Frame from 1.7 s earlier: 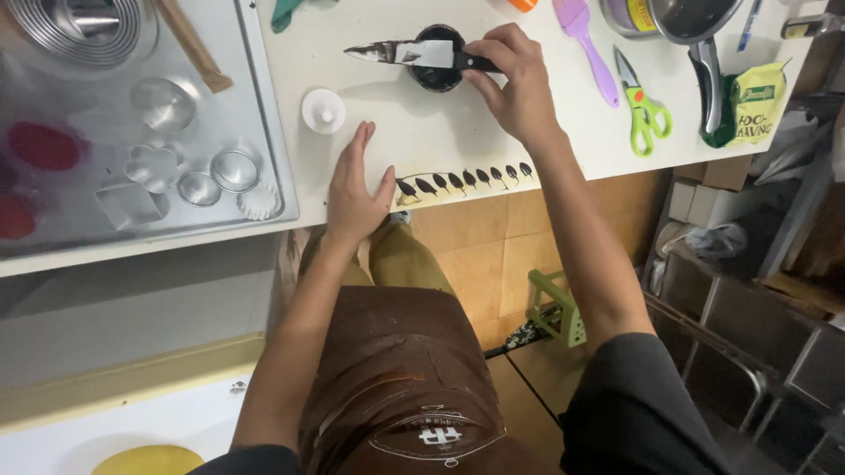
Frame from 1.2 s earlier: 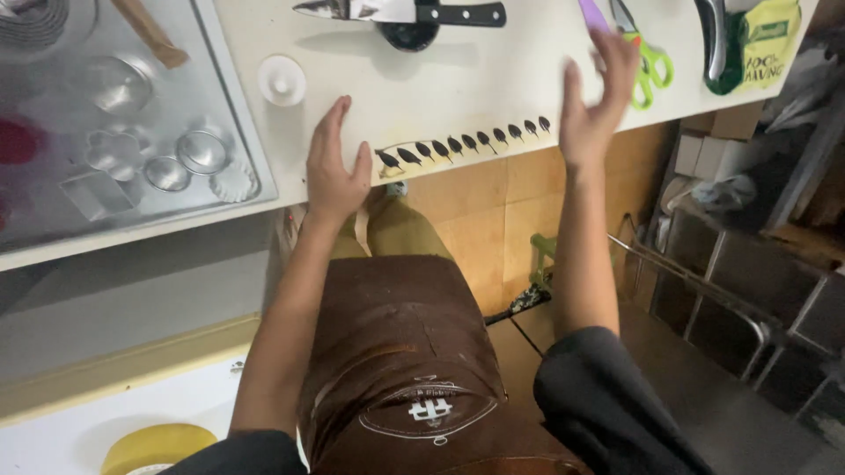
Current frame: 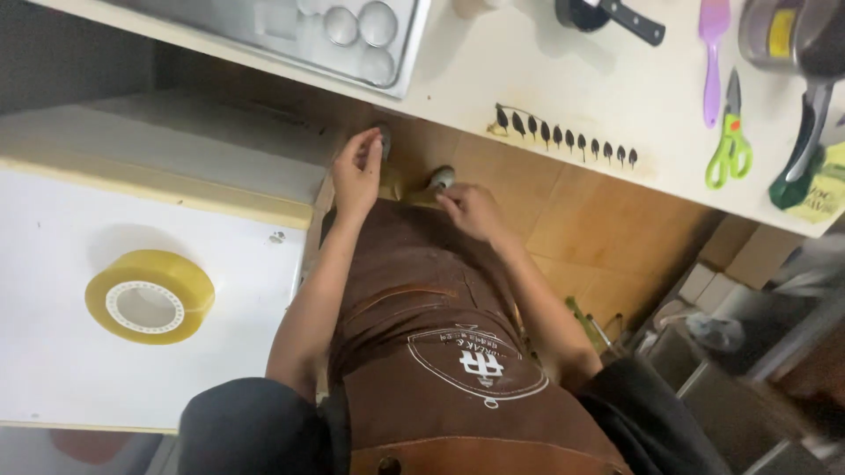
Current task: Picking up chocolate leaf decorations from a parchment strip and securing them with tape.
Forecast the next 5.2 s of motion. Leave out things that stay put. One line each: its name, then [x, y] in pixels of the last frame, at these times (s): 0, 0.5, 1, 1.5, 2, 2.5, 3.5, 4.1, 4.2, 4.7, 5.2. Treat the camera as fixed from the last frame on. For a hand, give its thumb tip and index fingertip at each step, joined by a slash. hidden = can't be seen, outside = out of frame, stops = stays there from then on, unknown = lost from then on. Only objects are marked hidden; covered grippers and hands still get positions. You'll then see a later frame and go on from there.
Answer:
yellow tape roll: [149, 298] [160, 293] [295, 240] [504, 277] [526, 314] [468, 318] [424, 285] [458, 286] [464, 287] [480, 296] [487, 313]
left hand: [379, 143]/[380, 132] [221, 305]/[178, 302] [324, 255]/[317, 229] [516, 335]/[504, 277] [534, 351]/[525, 300] [497, 350]/[477, 303] [444, 333]/[438, 283] [470, 336]/[466, 290] [473, 339]/[472, 290] [490, 346]/[485, 300] [499, 361]/[492, 316]
right hand: [441, 201]/[440, 202] [393, 216]/[392, 210] [288, 267]/[265, 212] [546, 262]/[536, 253] [555, 324]/[555, 320] [489, 337]/[487, 331] [441, 303]/[446, 282] [480, 300]/[493, 280] [487, 301]/[495, 285] [500, 313]/[513, 294] [507, 340]/[519, 325]

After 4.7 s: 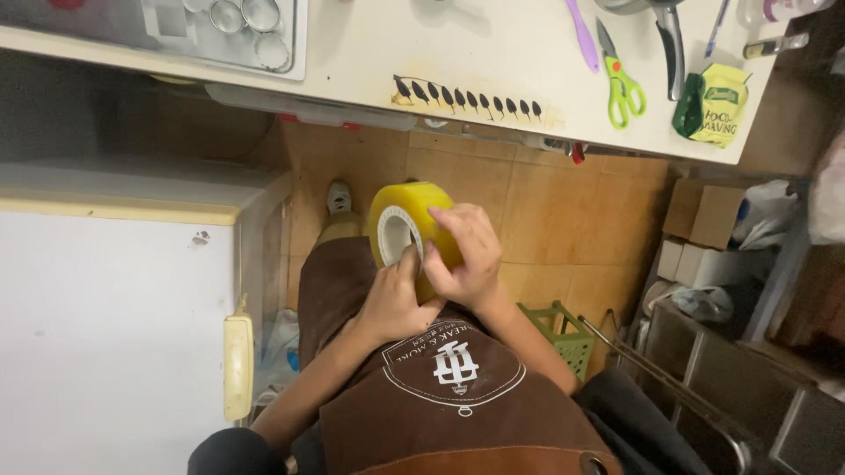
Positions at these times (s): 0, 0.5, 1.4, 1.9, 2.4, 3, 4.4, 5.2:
yellow tape roll: [411, 235] [415, 241] [434, 251] [434, 255] [430, 255] [419, 259] [383, 260] [364, 225]
left hand: [441, 297]/[426, 251] [449, 306]/[431, 259] [464, 331]/[449, 289] [468, 333]/[447, 304] [464, 327]/[442, 300] [451, 332]/[429, 300] [405, 317]/[384, 283] [390, 234]/[360, 223]
right hand: [428, 239]/[431, 209] [433, 253]/[436, 228] [453, 292]/[472, 267] [452, 296]/[479, 277] [446, 292]/[469, 279] [453, 281]/[461, 264] [426, 267]/[428, 266] [406, 182]/[416, 187]

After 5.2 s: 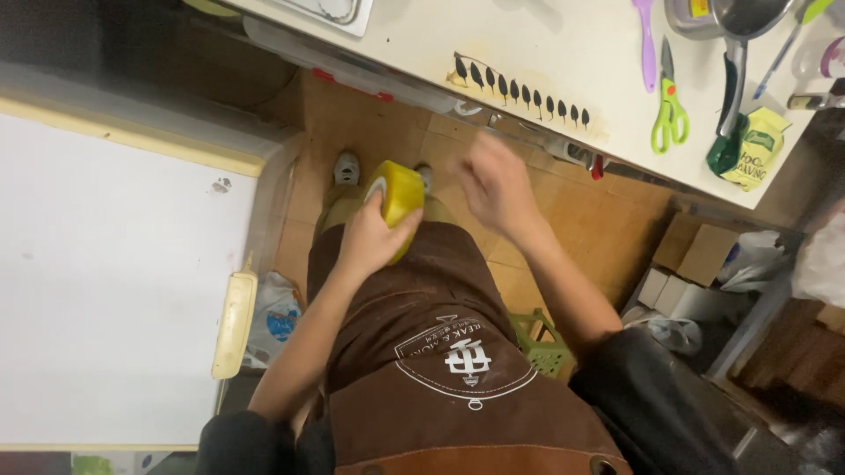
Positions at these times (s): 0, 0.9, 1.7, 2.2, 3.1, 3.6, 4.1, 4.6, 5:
yellow tape roll: [395, 201] [378, 176] [362, 176] [372, 183] [370, 187] [368, 185] [217, 229] [122, 237] [122, 248]
green-handled scissors: [669, 98] [669, 98] [671, 143] [458, 141] [457, 141] [479, 159] [662, 137] [669, 131] [669, 131]
left hand: [423, 215]/[389, 198] [391, 125]/[357, 120] [379, 131]/[376, 129] [386, 131]/[386, 130] [387, 136]/[383, 134] [387, 142]/[382, 139] [257, 218]/[262, 223] [217, 199]/[156, 191] [360, 149]/[355, 128]
right hand: [453, 164]/[463, 171] [395, 47]/[414, 36] [654, 184]/[665, 182] [475, 169]/[490, 163] [484, 163]/[492, 159] [506, 180]/[505, 171] [642, 166]/[649, 174] [406, 48]/[408, 22] [406, 54]/[408, 45]

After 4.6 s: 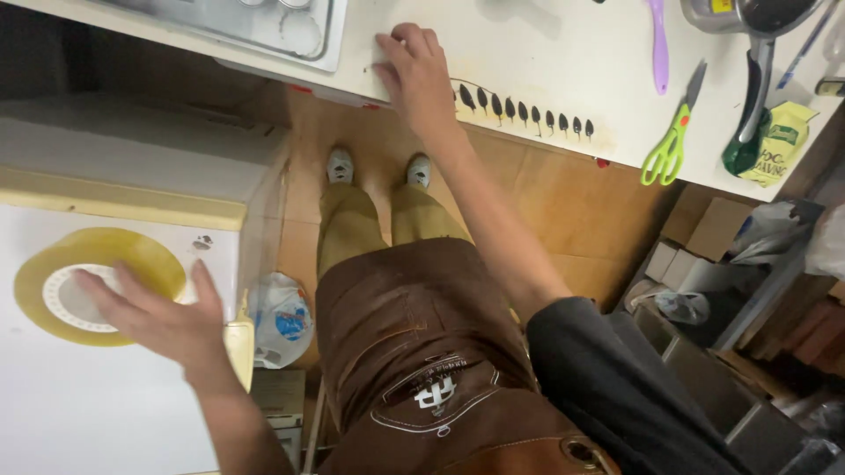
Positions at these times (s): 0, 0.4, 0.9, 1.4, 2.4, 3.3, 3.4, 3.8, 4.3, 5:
yellow tape roll: [100, 285] [117, 289] stops
strip with chocolate leaves: [516, 111] [516, 111] [516, 111] [516, 111] [516, 111] [516, 111] [516, 111] [519, 108] [517, 139] [503, 177]
piece of clear tape: hidden hidden [430, 201] [457, 211] [423, 213] [423, 218] [427, 218] [447, 215] [471, 212] [449, 203]
left hand: [187, 256]/[114, 267] [337, 185]/[328, 165] [426, 212]/[427, 194] [460, 180]/[462, 177] [441, 211]/[440, 198] [441, 214]/[439, 200] [440, 214]/[439, 201] [453, 211]/[454, 195] [483, 160]/[503, 153] [444, 148]/[491, 121]
right hand: [379, 68]/[378, 39] [378, 76]/[380, 66] [445, 198]/[448, 187] [448, 237]/[472, 213] [608, 115]/[615, 112] [602, 119]/[612, 117] [606, 126]/[606, 123] [605, 126]/[599, 124] [605, 185]/[600, 177] [570, 250]/[573, 239]

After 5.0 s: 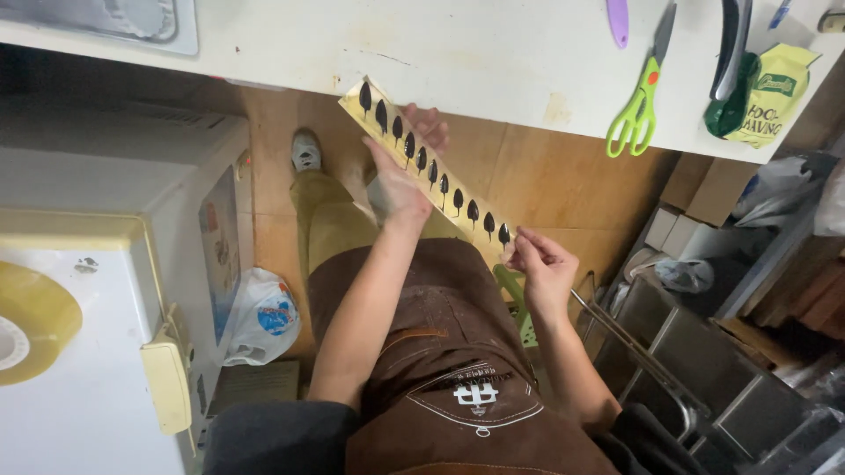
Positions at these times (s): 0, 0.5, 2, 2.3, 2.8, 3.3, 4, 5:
strip with chocolate leaves: [429, 168] [428, 171] [386, 201] [379, 220] [337, 203] [396, 236] [339, 249] [336, 289]
piece of clear tape: [382, 198] [369, 202] [423, 263] [414, 283] [373, 328] [404, 340] [456, 321] [377, 306]
left hand: [359, 138]/[411, 103] [347, 138]/[398, 100] [326, 231]/[399, 160] [349, 278]/[409, 181] [359, 243]/[361, 172] [448, 241]/[396, 180] [355, 272]/[329, 196] [338, 261]/[330, 219]
right hand: [520, 241]/[523, 229] [527, 243]/[533, 233] [499, 245]/[517, 218] [419, 279]/[415, 270] [390, 327]/[390, 341] [401, 344]/[408, 351] [464, 292]/[460, 280] [376, 280]/[481, 273]

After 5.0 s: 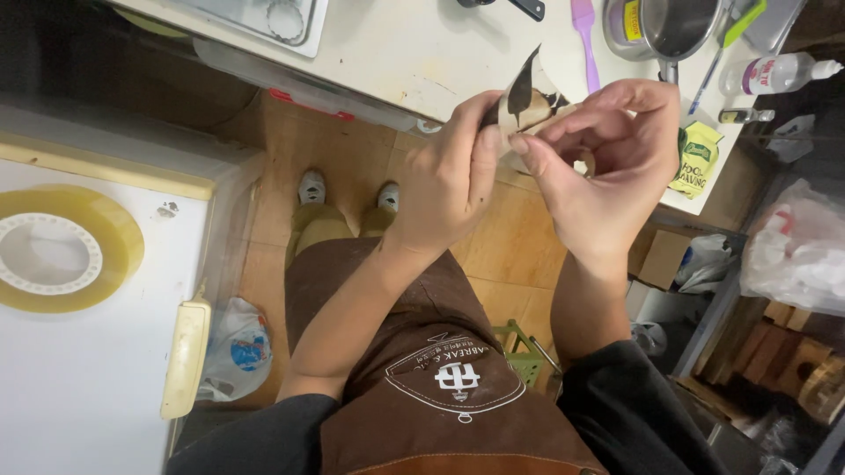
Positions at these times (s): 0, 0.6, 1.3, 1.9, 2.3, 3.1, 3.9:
strip with chocolate leaves: [523, 106] [519, 113] [503, 107] [499, 103] [509, 127] [492, 116] [474, 159]
piece of clear tape: [520, 148] [523, 151] [537, 151] [550, 171] [536, 150] [519, 135] [495, 136]
left hand: [491, 125]/[497, 92] [516, 162]/[505, 95] [507, 138]/[487, 89] [512, 141]/[476, 76] [521, 168]/[517, 114] [497, 150]/[495, 148] [458, 134]/[503, 157]
right hand: [519, 134]/[607, 97] [509, 135]/[600, 65] [536, 132]/[578, 85] [544, 136]/[560, 135] [530, 151]/[557, 139] [527, 121]/[550, 89] [529, 120]/[516, 108]

